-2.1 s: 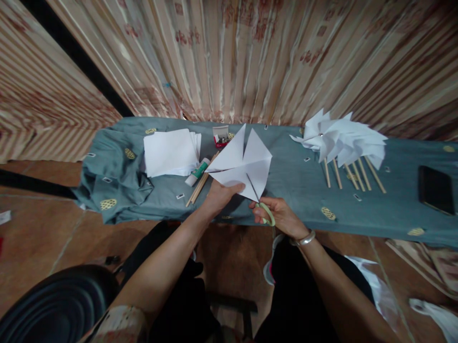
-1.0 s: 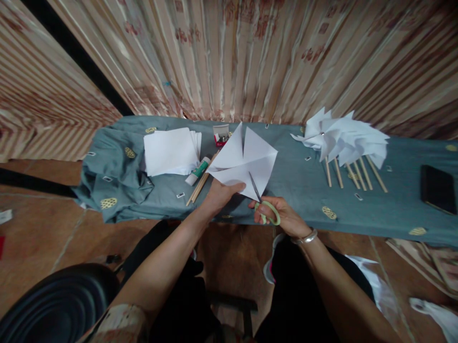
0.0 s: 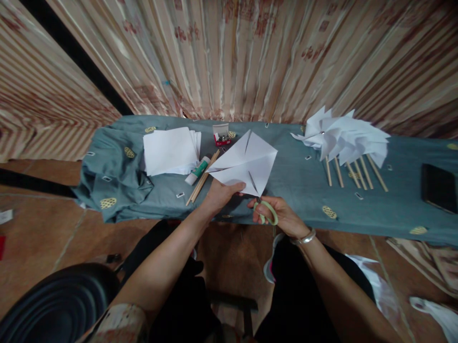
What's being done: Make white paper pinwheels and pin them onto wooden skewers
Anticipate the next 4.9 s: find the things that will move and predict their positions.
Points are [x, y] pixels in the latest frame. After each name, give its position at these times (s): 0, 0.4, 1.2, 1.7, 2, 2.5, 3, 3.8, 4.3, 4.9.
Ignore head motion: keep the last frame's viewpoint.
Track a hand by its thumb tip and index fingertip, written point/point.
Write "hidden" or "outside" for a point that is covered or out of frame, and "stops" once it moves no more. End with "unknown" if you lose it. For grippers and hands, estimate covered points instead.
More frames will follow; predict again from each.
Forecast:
white paper square with diagonal cuts: [245, 164] [245, 163] [245, 165] [245, 165] [245, 166] [231, 158] [249, 178] [251, 172] [239, 161] [236, 151]
scissors with light green handles: [260, 201] [259, 200] [261, 201] [261, 201] [261, 201] [275, 208] [300, 172] [278, 176] [273, 187] [260, 201]
left hand: [246, 184]/[241, 182] [246, 184]/[240, 182] [247, 186]/[241, 183] [247, 186]/[241, 184] [247, 186]/[241, 183] [235, 175]/[230, 169] [243, 196]/[241, 184] [247, 182]/[247, 176] [240, 177]/[235, 180] [238, 168]/[234, 173]
right hand: [253, 208]/[251, 210] [252, 208]/[251, 210] [253, 210]/[252, 210] [251, 209]/[252, 212] [251, 209]/[252, 211] [274, 214]/[265, 216] [281, 179]/[286, 171] [265, 181]/[268, 174] [261, 190]/[258, 190] [256, 205]/[249, 211]

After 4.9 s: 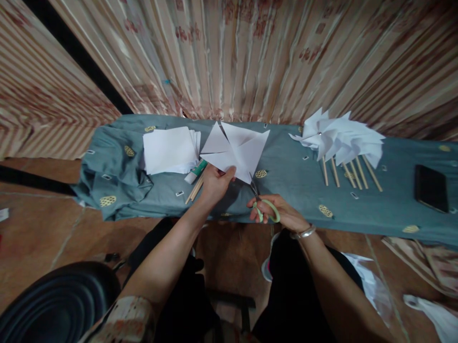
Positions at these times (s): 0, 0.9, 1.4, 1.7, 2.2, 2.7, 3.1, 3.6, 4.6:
white paper square with diagonal cuts: [235, 151] [238, 153] [238, 153] [237, 153] [236, 155] [241, 160] [241, 160] [244, 163] [248, 165]
left hand: [237, 167]/[233, 172] [241, 170]/[235, 174] [239, 170]/[234, 175] [238, 170]/[234, 171] [237, 170]/[233, 169] [243, 173]/[237, 173] [242, 174]/[238, 170] [245, 177]/[240, 173] [249, 182]/[243, 186]

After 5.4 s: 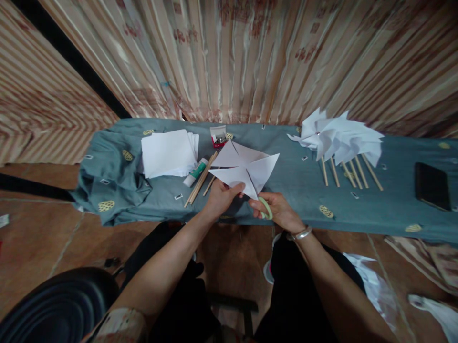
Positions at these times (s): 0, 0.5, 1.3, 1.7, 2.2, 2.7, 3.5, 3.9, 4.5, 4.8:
scissors with light green handles: [260, 198] [261, 204] [296, 175] [287, 173] [289, 174] [290, 175] [286, 190] [285, 196] [289, 182] [287, 179]
left hand: [247, 185]/[240, 188] [243, 181]/[238, 182] [245, 184]/[235, 170] [238, 195]/[244, 182] [251, 203]/[256, 192] [251, 203]/[257, 195] [248, 200]/[251, 189] [247, 201]/[252, 191] [254, 207]/[259, 196] [255, 208]/[260, 199]
right hand: [247, 204]/[255, 211] [251, 214]/[253, 215] [292, 182]/[301, 176] [289, 180]/[297, 173] [289, 180]/[296, 173] [290, 179]/[301, 170] [280, 193]/[283, 188] [280, 198]/[284, 194] [291, 187]/[299, 183] [287, 184]/[295, 183]

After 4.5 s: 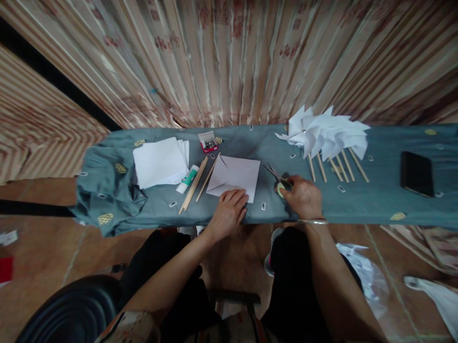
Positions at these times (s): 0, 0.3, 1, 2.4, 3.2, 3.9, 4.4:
green and white glue stick: [189, 178] [189, 178] [188, 178] [265, 179] [249, 167] [254, 166] [247, 169]
white glue stick cap: [182, 189] [182, 189] [179, 188] [225, 202] hidden hidden hidden
left hand: [246, 209]/[250, 198] [246, 210]/[251, 201] [183, 184]/[182, 176] [232, 203]/[234, 195] [224, 191]/[235, 183] stops
right hand: [280, 187]/[288, 182] [277, 184]/[285, 182] [275, 184]/[280, 181] [264, 173]/[259, 180] [237, 169]/[243, 169] [243, 167]/[247, 167] [235, 174]/[241, 171]

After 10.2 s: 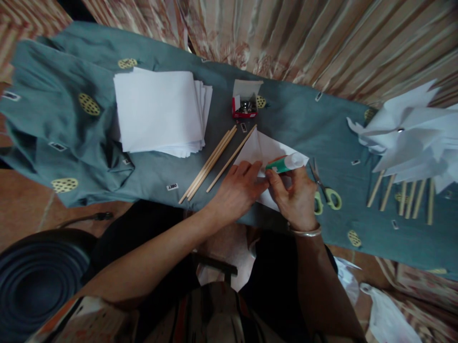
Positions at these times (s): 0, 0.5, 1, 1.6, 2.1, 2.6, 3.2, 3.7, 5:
green and white glue stick: [283, 165] [318, 169] [310, 191] [316, 212] [305, 208] [294, 216] [280, 225] [252, 216] [188, 167]
white glue stick cap: hidden hidden [260, 188] [271, 205] [269, 202] [262, 212] [249, 217] [225, 215] [169, 179]
left hand: [258, 189]/[268, 182] [251, 187]/[273, 175] [273, 196]/[267, 182] [279, 219]/[278, 191] [274, 215]/[274, 187] [268, 221]/[270, 198] [260, 226]/[261, 204] [234, 222]/[240, 205] [260, 205]/[265, 193]
right hand: [269, 171]/[274, 165] [319, 167]/[302, 166] [308, 188]/[303, 187] [315, 207]/[307, 201] [302, 207]/[294, 200] [288, 220]/[283, 207] [287, 232]/[280, 209] [265, 216]/[260, 210] [278, 215]/[276, 193]

